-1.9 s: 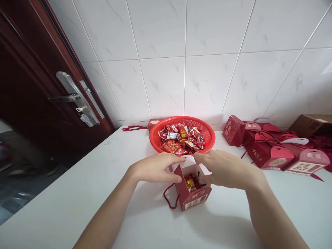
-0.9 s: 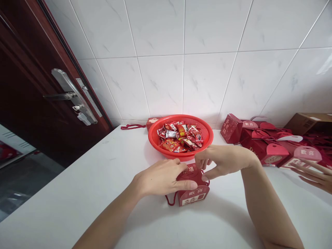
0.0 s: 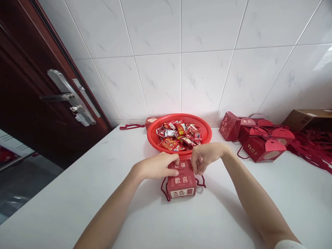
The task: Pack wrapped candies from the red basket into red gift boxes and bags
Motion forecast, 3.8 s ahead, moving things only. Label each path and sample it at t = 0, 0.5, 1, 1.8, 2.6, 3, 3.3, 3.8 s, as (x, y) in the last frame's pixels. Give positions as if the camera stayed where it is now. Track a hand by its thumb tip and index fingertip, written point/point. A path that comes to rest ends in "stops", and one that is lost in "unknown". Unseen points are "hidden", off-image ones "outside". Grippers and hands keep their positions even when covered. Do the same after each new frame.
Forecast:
red gift box with cord handles: (181, 180) (182, 180) (187, 182) (197, 171) (194, 172) (204, 169) (203, 173) (202, 177)
left hand: (177, 174)/(175, 170) (178, 174)/(176, 170) (181, 179)/(183, 169) (180, 149)/(186, 136) (194, 158)/(191, 136) (202, 162)/(193, 160) (200, 171)/(197, 162) (202, 175)/(198, 166)
right hand: (200, 181)/(197, 177) (197, 177)/(195, 168) (195, 160)/(196, 153) (199, 149)/(200, 140) (197, 145)/(196, 145) (202, 142)/(200, 143) (201, 150)/(198, 150) (204, 159)/(196, 157)

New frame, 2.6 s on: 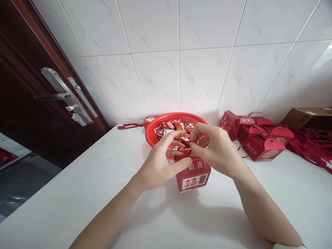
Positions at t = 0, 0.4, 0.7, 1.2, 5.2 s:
red gift box with cord handles: (192, 172) (202, 168) (201, 172) (200, 176) (289, 152)
left hand: (192, 158)/(189, 135) (200, 162)/(192, 159) (198, 170)/(195, 161) (200, 175)/(196, 165) (193, 171)/(196, 162)
right hand: (195, 145)/(194, 145) (201, 142)/(199, 142) (199, 149)/(197, 150) (202, 159)/(194, 156) (271, 113)/(271, 116)

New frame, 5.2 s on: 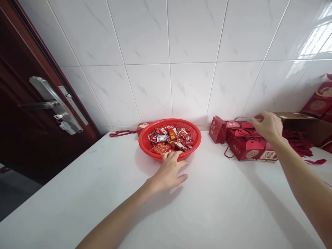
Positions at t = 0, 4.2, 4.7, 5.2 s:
right hand: (251, 118)/(252, 121) (174, 153)/(181, 161) (175, 153)/(181, 161) (170, 163)/(166, 160)

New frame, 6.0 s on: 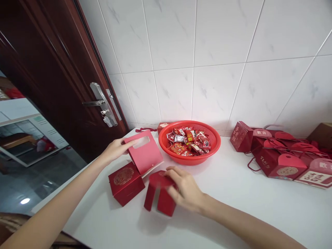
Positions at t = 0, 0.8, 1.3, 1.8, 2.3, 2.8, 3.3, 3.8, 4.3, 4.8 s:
red gift box with rounded flaps: (161, 193) (197, 175) (189, 182) (192, 191) (205, 197) (213, 217) (211, 204) (200, 191) (194, 191) (188, 190)
red gift box with gold emblem: (126, 183) (131, 166) (133, 158) stops
flat red gift bag: (144, 152) (153, 144) stops
right hand: (165, 185)/(164, 181) (203, 149)/(203, 161) (189, 161)/(195, 172) (193, 165)/(194, 175) (202, 190)/(199, 161) (202, 194)/(199, 160) (221, 191)/(211, 158) (210, 187)/(209, 175) (202, 211)/(197, 169) (201, 204)/(190, 165)

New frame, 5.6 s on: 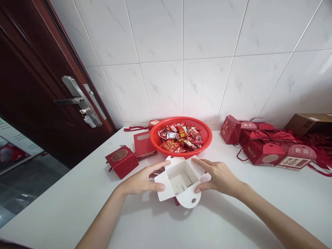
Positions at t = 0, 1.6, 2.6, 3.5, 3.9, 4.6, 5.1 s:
left hand: (166, 188)/(170, 162) (183, 146)/(185, 143) (193, 151)/(196, 145) (188, 124)/(186, 130) (188, 123)/(184, 128) (191, 154)/(196, 153) (189, 155)/(193, 151)
right hand: (193, 193)/(191, 161) (188, 129)/(188, 131) (193, 128)/(192, 128) (190, 128)/(194, 124) (194, 124)/(196, 124) (197, 122)/(199, 123) (196, 123)/(198, 122)

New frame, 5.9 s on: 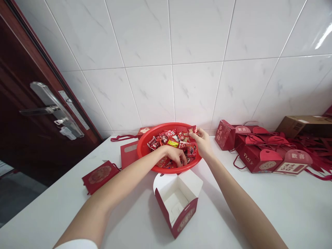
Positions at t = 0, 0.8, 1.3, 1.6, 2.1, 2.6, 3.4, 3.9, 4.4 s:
small red wrapped candy: (192, 130) (192, 131) (193, 130) (193, 130) (194, 129) (192, 128) (180, 161) (172, 215) (172, 215)
white and red candy packet: hidden hidden hidden hidden hidden (184, 128) (165, 133) (175, 139) (186, 150)
red candy packet with bold lettering: hidden hidden hidden hidden hidden (180, 135) (157, 142) (167, 152) (164, 152)
left hand: (180, 170)/(185, 172) (182, 168)/(189, 168) (187, 148)/(188, 140) (186, 138)/(184, 139) (184, 151)/(183, 148) (185, 135)/(184, 133) (160, 142)/(160, 141) (173, 156)/(172, 155) (169, 154)/(172, 153)
right hand: (189, 132)/(191, 131) (189, 132)/(191, 132) (190, 132)/(191, 131) (191, 131)/(192, 132) (191, 131)/(193, 132) (190, 129)/(189, 130) (180, 167)/(173, 160) (177, 144)/(185, 145) (185, 149)/(184, 145)

